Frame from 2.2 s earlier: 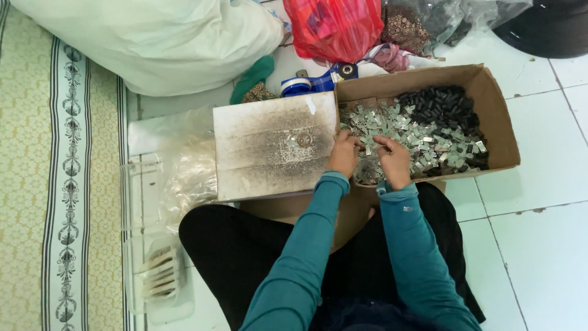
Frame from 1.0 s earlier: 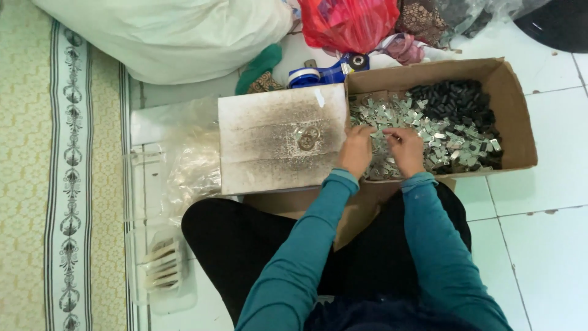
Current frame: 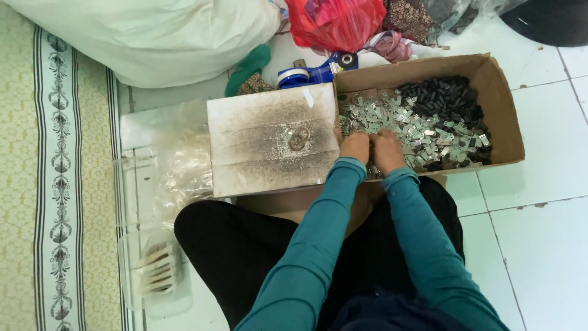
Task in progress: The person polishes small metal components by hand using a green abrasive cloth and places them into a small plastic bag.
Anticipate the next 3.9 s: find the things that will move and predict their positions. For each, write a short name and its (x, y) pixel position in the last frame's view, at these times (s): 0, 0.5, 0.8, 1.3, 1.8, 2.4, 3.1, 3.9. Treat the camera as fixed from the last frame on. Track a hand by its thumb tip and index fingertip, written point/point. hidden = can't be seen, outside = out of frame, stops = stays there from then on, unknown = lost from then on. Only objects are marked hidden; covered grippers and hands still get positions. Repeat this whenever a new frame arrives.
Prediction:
shiny round metal disc: hidden (372, 141) (376, 142) (377, 140) (330, 133) (294, 128) stops
left hand: (362, 144)/(360, 143) (358, 137)/(359, 123) (369, 140)/(367, 136) (364, 142)/(361, 133) (322, 136)/(318, 135) (337, 123)/(340, 119) (357, 124)/(357, 127) (362, 118)/(367, 113)
right hand: (373, 145)/(368, 139) (383, 139)/(377, 130) (382, 144)/(380, 128) (383, 140)/(384, 135) (337, 129)/(335, 126) (365, 111)/(363, 106) (368, 129)/(367, 129) (375, 116)/(369, 109)

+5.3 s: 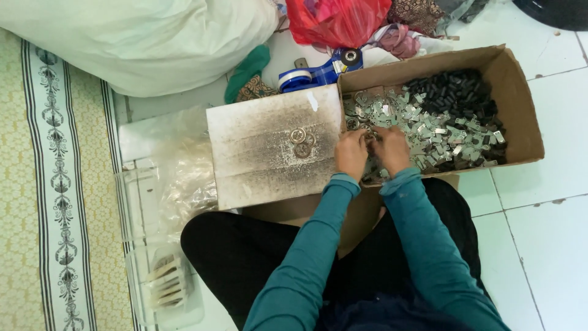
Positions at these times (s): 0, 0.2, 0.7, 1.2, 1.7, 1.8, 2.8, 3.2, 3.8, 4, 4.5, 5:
brownish round metal disc: (370, 137) (370, 139) (358, 136) (307, 130) stops
round metal disc: hidden hidden hidden hidden hidden (384, 138) (325, 141) (320, 142) (314, 142) stops
left hand: (360, 136)/(363, 130) (359, 137)/(363, 130) (351, 139)/(348, 125) (296, 138)/(295, 127) (370, 140)/(377, 130) (372, 146)/(374, 144) (324, 144)/(322, 139) (319, 143)/(324, 133) (361, 134)/(360, 137) (362, 134)/(360, 139) (361, 131)/(360, 134) (364, 134)/(370, 127)
right hand: (375, 141)/(373, 132) (370, 141)/(370, 132) (364, 138)/(367, 132) (311, 127)/(310, 122) (383, 126)/(382, 120) (379, 138)/(378, 133) (327, 144)/(331, 134) (345, 124)/(346, 120) (371, 127)/(360, 118) (371, 127)/(362, 120) (374, 131)/(369, 122) (378, 137)/(374, 131)

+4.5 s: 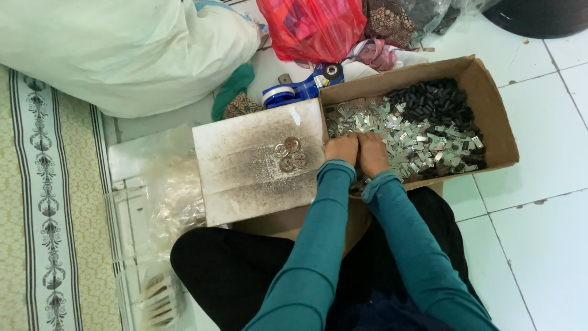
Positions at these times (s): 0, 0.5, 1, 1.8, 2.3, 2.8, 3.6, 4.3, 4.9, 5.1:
round silver metal disc: hidden (361, 146) (309, 151) (298, 152) stops
silver disc with star cutout: hidden hidden hidden hidden hidden hidden (302, 149) (286, 157) stops
left hand: (347, 145)/(347, 147) (350, 148)/(356, 140) (305, 155)/(303, 151) (349, 145)/(349, 145) (347, 128)/(346, 134) (347, 135)/(349, 141) (293, 154)/(291, 148) (350, 147)/(353, 149) (352, 135)/(350, 131) (348, 140)/(350, 124)
right hand: (360, 144)/(355, 135) (364, 150)/(360, 144) (310, 153)/(308, 146) (357, 137)/(352, 131) (360, 137)/(357, 130) (361, 135)/(359, 130) (301, 153)/(300, 142) (357, 132)/(357, 128) (364, 134)/(360, 131) (366, 136)/(366, 133)

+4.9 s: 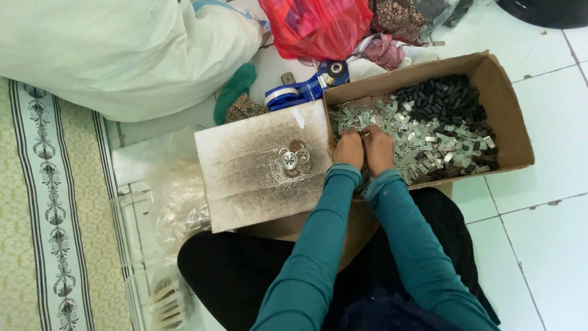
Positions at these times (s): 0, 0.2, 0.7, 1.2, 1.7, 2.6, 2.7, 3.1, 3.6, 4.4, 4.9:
small clear plastic bag: hidden hidden hidden hidden hidden hidden hidden hidden hidden (176, 229) (160, 242)
round silver metal disc: (364, 135) (363, 140) (348, 159) (299, 166) (292, 176) stops
round metal disc: hidden hidden hidden hidden hidden (339, 160) (323, 166) (292, 174) (291, 182) stops
left hand: (354, 138)/(352, 133) (350, 143)/(352, 126) (340, 158)/(346, 149) (286, 174)/(290, 163) (348, 158)/(348, 150) (333, 155)/(334, 150) (318, 166)/(316, 160) (287, 180)/(286, 175) (205, 202)/(208, 194) (165, 231)/(164, 231) (128, 246)/(126, 241)
right hand: (367, 136)/(363, 133) (369, 139)/(369, 135) (348, 153)/(350, 152) (305, 161)/(303, 156) (356, 159)/(351, 146) (343, 154)/(344, 151) (327, 159)/(326, 155) (295, 174)/(296, 168) (218, 198)/(218, 195) (184, 245)/(183, 241) (180, 234)/(180, 218)

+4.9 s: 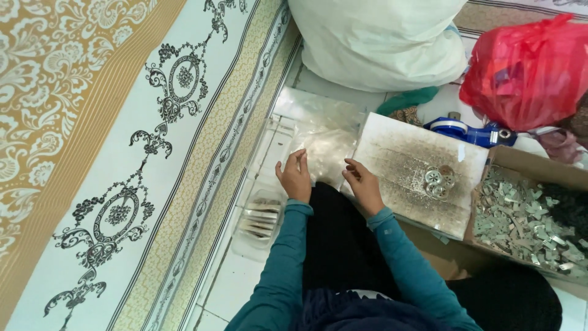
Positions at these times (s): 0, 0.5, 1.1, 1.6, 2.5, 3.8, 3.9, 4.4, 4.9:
small clear plastic bag: (325, 167) (357, 164) (395, 193) (428, 195) (433, 180) (444, 171) (444, 177) (440, 192) (453, 174)
round silver metal disc: (447, 182) (447, 182) (447, 182) (447, 182) (447, 182) (448, 181) (447, 181) (458, 171) hidden
left hand: (305, 155)/(305, 151) (337, 176)/(340, 169) (375, 187)/(379, 177) (419, 181)/(427, 170) (414, 169)/(429, 155) (424, 160)/(452, 145) (428, 165)/(452, 149) (435, 171)/(446, 160) (432, 169)/(452, 147)
right hand: (344, 171)/(346, 160) (387, 146)/(374, 153) (417, 174)/(424, 168) (433, 192)/(439, 178) (434, 192)/(451, 185) (450, 183)/(456, 172) (448, 184)/(456, 174) (469, 177)/(475, 170) (438, 186)/(447, 176)

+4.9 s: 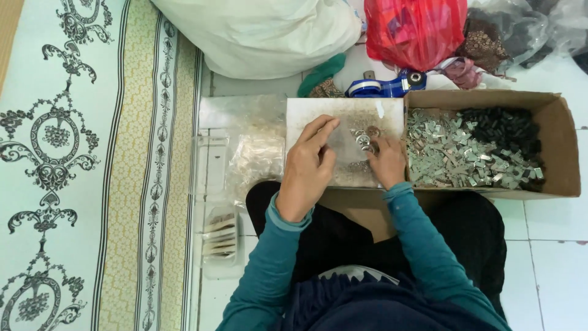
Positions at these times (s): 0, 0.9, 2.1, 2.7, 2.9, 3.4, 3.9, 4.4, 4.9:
small clear plastic bag: (345, 147) (364, 145) (360, 138) (353, 154) (358, 145) (362, 137) (360, 145) (372, 142) (357, 137)
tarnished round metal disc: hidden hidden hidden hidden hidden hidden (379, 155) (394, 122) hidden
brownish round metal disc: (372, 131) hidden hidden (377, 132) (385, 126) hidden hidden hidden hidden
left hand: (326, 149)/(337, 121) (346, 141)/(351, 121) (342, 132)/(347, 110) (334, 143)/(340, 121) (341, 141)/(346, 118) (344, 136)/(348, 112) (342, 146)/(346, 122) (354, 139)/(356, 113) (339, 139)/(344, 110)
right hand: (366, 150)/(372, 137) (384, 130)/(384, 125) (385, 119)/(382, 110) (372, 136)/(378, 126) (385, 128)/(389, 122) (383, 115)/(387, 106) (373, 156)/(382, 144) (398, 123)/(410, 116) (369, 142)/(374, 135)

